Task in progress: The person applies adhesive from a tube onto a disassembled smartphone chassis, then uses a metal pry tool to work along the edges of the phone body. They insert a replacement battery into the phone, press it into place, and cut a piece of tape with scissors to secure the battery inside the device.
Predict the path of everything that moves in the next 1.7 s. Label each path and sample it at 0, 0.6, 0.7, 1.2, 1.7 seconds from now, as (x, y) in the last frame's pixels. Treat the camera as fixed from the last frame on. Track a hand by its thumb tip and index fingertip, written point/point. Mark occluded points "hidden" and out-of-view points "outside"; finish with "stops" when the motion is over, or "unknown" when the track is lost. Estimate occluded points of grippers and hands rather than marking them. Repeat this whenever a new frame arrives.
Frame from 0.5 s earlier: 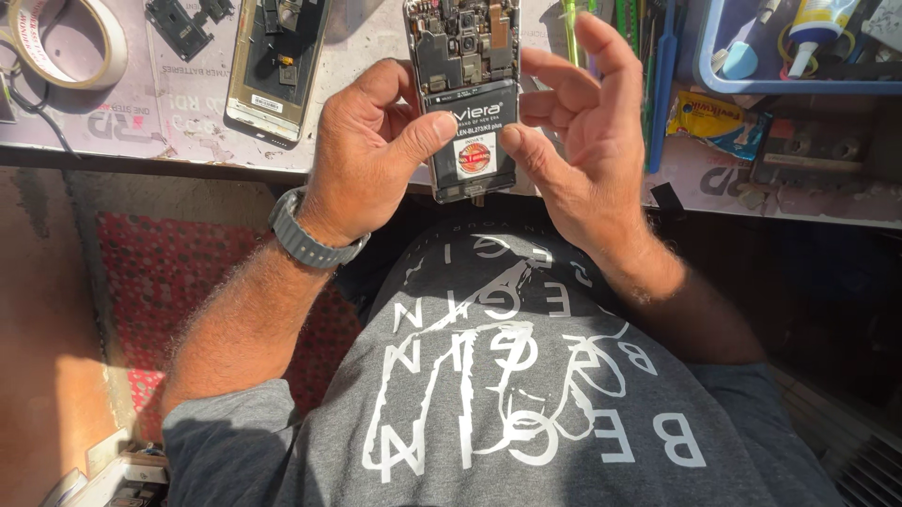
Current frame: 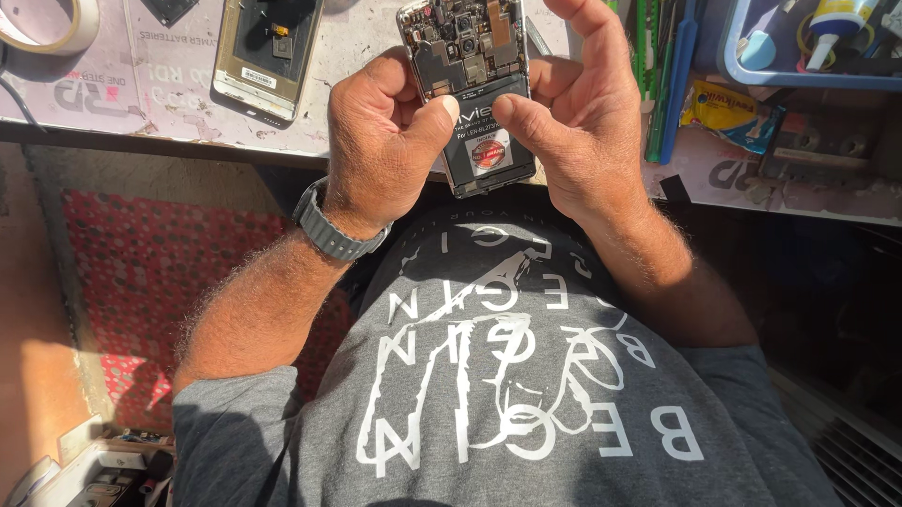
opened smartphone chassis with battery: (469, 92) (481, 95) (482, 95) (483, 97) (491, 95)
left hand: (449, 104)/(452, 90) (459, 112)/(459, 90) (462, 111)/(464, 92) (459, 120)/(459, 99) (468, 125)/(479, 103)
right hand: (492, 105)/outside (503, 92)/outside (511, 92)/outside (534, 91)/outside (526, 78)/outside

